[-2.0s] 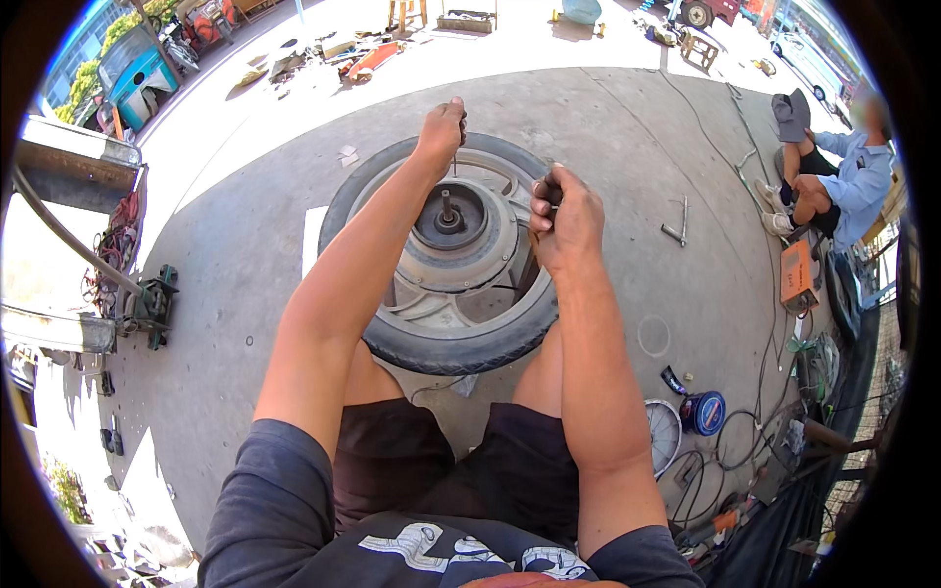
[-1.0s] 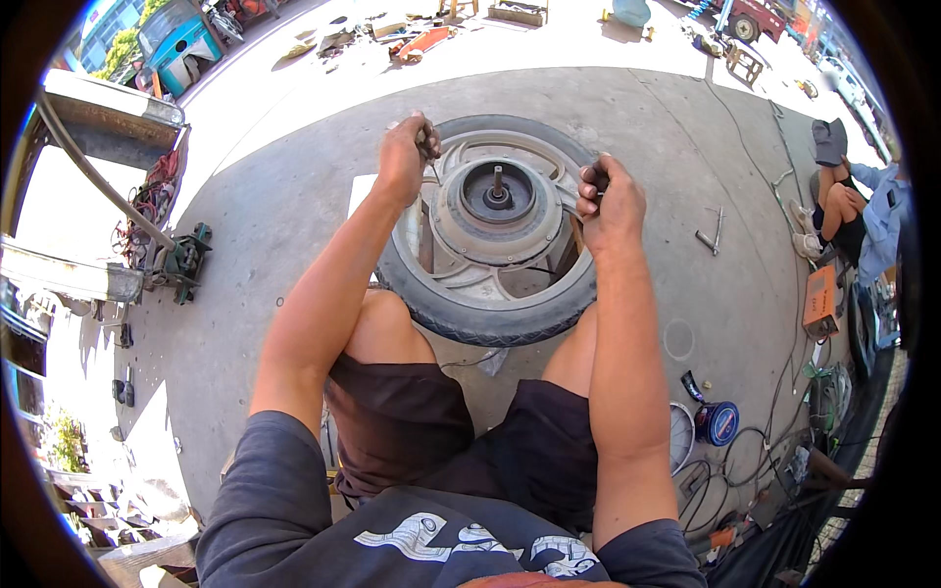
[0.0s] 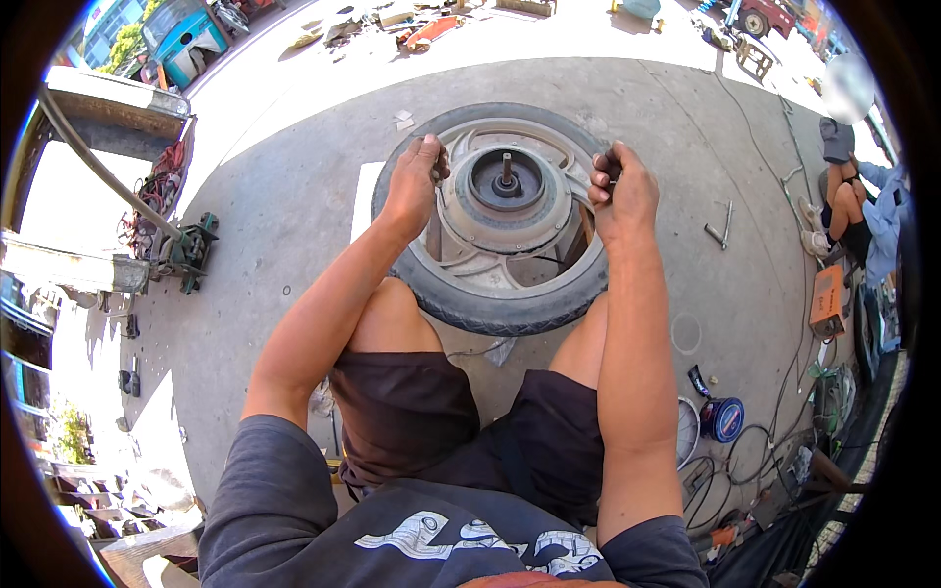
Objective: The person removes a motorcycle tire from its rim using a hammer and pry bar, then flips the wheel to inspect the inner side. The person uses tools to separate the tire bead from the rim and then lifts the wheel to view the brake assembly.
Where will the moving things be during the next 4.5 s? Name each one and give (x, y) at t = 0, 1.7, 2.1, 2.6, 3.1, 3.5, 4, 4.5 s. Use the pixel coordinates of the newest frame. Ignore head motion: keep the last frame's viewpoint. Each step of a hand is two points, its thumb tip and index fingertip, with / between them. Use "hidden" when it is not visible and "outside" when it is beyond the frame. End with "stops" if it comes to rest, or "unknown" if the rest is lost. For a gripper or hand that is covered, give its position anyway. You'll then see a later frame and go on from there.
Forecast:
screwdriver with cream-tipped handle: (437, 173) (434, 165) (467, 198) (458, 193) (411, 198) stops
handful of small metal screws: (612, 182) hidden (508, 188) (567, 164) hidden hidden hidden hidden
left hand: (428, 137)/(442, 157) (459, 155)/(450, 169) (486, 187)/(488, 180) (485, 182)/(482, 175) (448, 192)/(443, 187) (440, 202)/(433, 200) (441, 196)/(435, 191) (441, 195)/(436, 191)
right hand: (619, 145)/(610, 155) (580, 140)/(565, 155) (518, 148)/(497, 158) (580, 123)/(549, 133) (654, 308)/(647, 314) (593, 383)/(596, 380) (593, 421)/(598, 418) (574, 520)/(580, 533)

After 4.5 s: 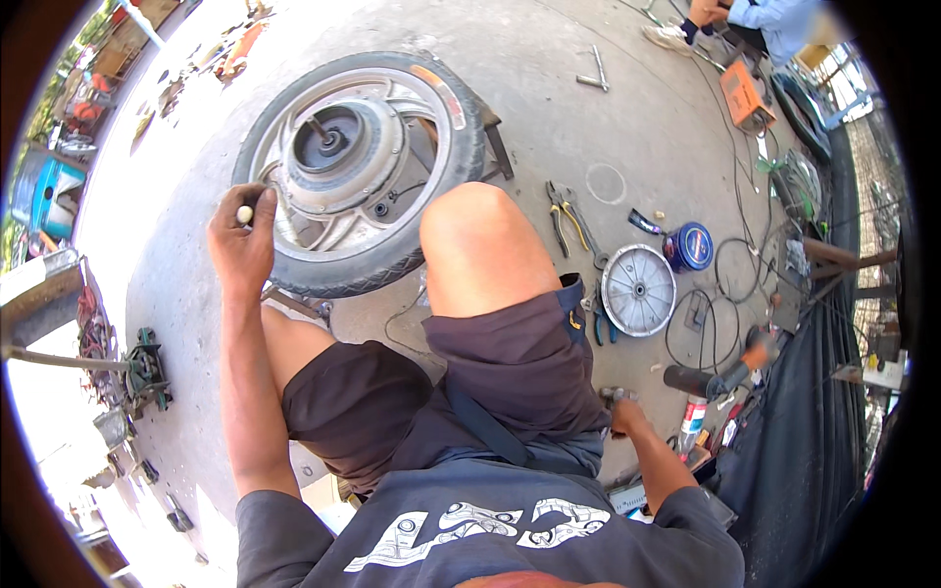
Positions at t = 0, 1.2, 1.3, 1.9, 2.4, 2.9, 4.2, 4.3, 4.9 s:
ball-peen hammer with metal handle: (617, 403) (586, 225) (533, 158) (316, 208) (299, 217) (285, 183) (362, 96) (352, 94) (343, 78)
screwdriver with cream-tipped handle: (246, 215) (259, 178) (257, 177) (256, 179) (249, 177) (228, 197) (247, 183) (237, 181) (234, 244)
left hand: (266, 194)/(262, 193) (269, 159)/(266, 164) (268, 161)/(265, 164) (262, 159)/(260, 162) (254, 158)/(255, 161) (236, 170)/(243, 176) (253, 163)/(253, 169) (238, 165)/(238, 168) (256, 187)/(239, 199)
right hand: (601, 410)/(614, 419) (597, 193)/(604, 200) (550, 115)/(550, 131) (344, 164)/(363, 185) (317, 176)/(339, 198) (262, 164)/(280, 183) (349, 71)/(358, 92) (346, 70)/(353, 93) (325, 58)/(339, 74)

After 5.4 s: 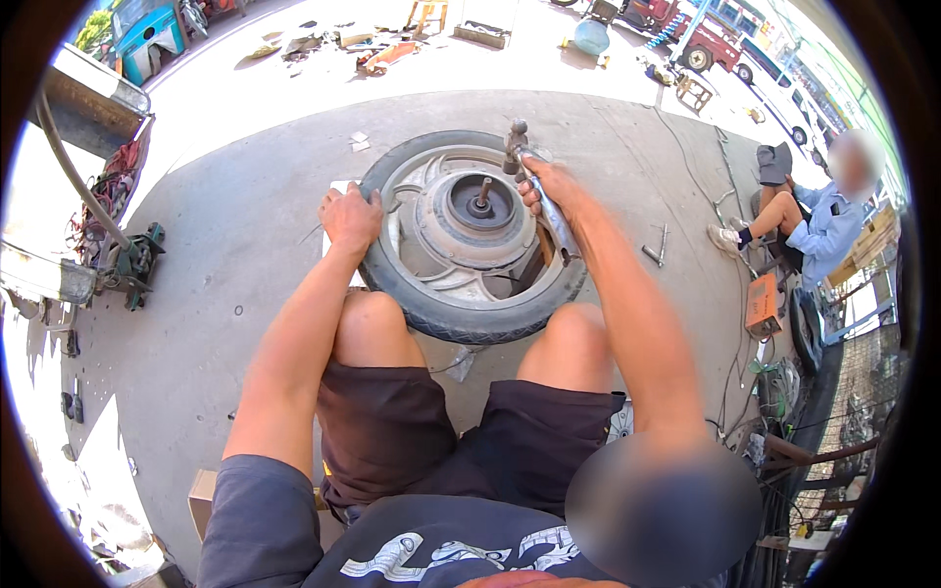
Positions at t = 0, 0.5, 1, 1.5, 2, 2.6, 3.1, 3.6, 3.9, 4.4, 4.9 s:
ball-peen hammer with metal handle: (540, 187) (489, 208) (503, 224) (530, 267) (546, 241) (541, 203) (503, 210) (495, 207) (499, 226) (544, 255) (531, 207)
right hand: (523, 155)/(519, 174) (471, 171)/(470, 194) (487, 190)/(487, 219) (515, 226)/(514, 254) (538, 202)/(532, 226) (532, 169)/(525, 191) (488, 174)/(481, 199) (477, 168)/(475, 195) (479, 188)/(480, 217) (531, 217)/(526, 243) (520, 171)/(513, 195)

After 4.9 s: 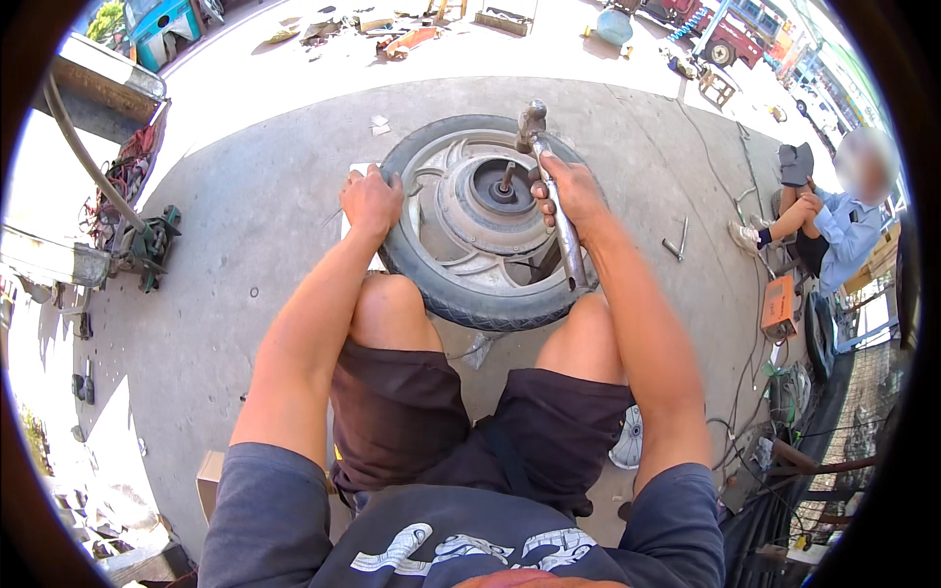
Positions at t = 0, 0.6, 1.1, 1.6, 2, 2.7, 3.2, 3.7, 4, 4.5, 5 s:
ball-peen hammer with metal handle: (553, 193) (581, 180) (560, 176) (577, 182) (594, 220) (584, 253) (576, 278) (559, 291) (520, 304) (495, 265) (477, 243)
right hand: (542, 156)/(534, 180) (574, 145)/(566, 159) (552, 145)/(546, 163) (574, 145)/(565, 163) (591, 183)/(580, 199) (581, 212)/(573, 231) (578, 238)/(566, 258) (556, 248)/(543, 276) (510, 263)/(503, 294) (481, 228)/(477, 260) (457, 200)/(457, 231)

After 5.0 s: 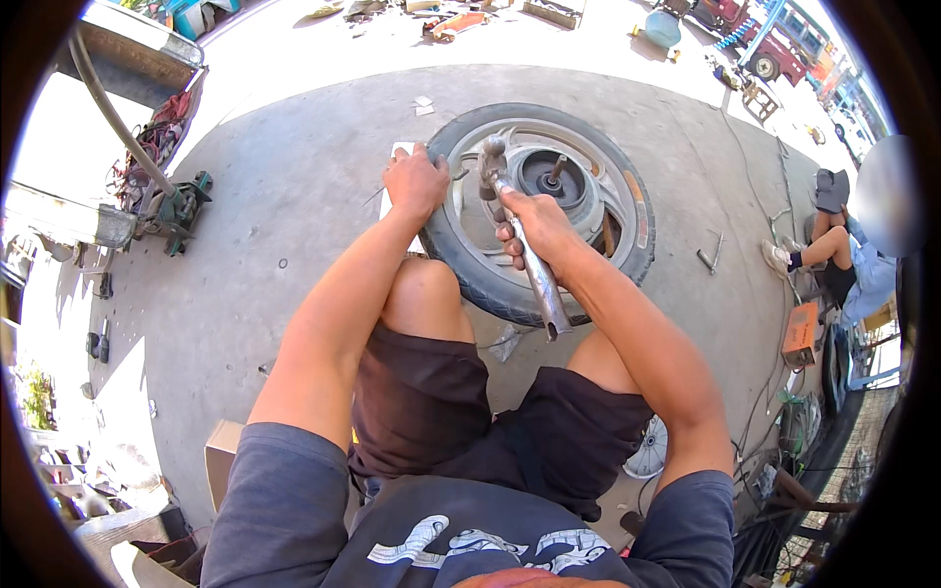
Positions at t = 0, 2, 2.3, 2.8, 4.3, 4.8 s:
ball-peen hammer with metal handle: (520, 235) (613, 148) (605, 141) (584, 145) (638, 212) (646, 234)
right hand: (504, 190)/(501, 221) (600, 104)/(597, 125) (590, 105)/(587, 126) (567, 114)/(567, 133) (632, 179)/(624, 191) (648, 193)/(637, 208)

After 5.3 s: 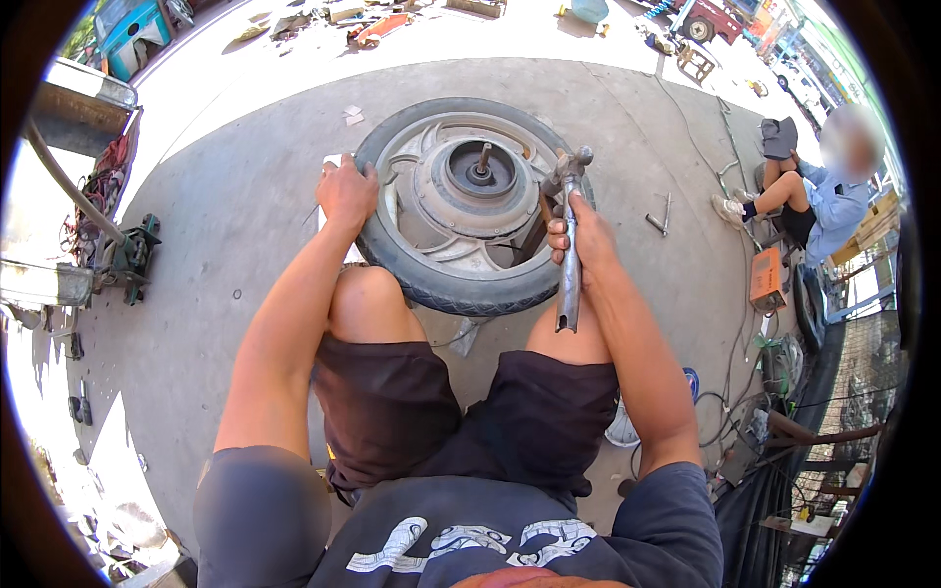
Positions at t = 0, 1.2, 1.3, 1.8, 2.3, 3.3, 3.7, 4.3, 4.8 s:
ball-peen hammer with metal handle: (569, 235) (511, 287) (507, 286) (531, 239) (550, 197) (498, 192) (501, 200) (550, 210) (562, 187)
right hand: (572, 192)/(561, 212) (500, 246)/(492, 277) (493, 246)/(486, 278) (525, 194)/(516, 223) (545, 147)/(532, 177) (482, 149)/(480, 176) (485, 165)/(485, 193) (539, 170)/(532, 197) (553, 148)/(545, 172)

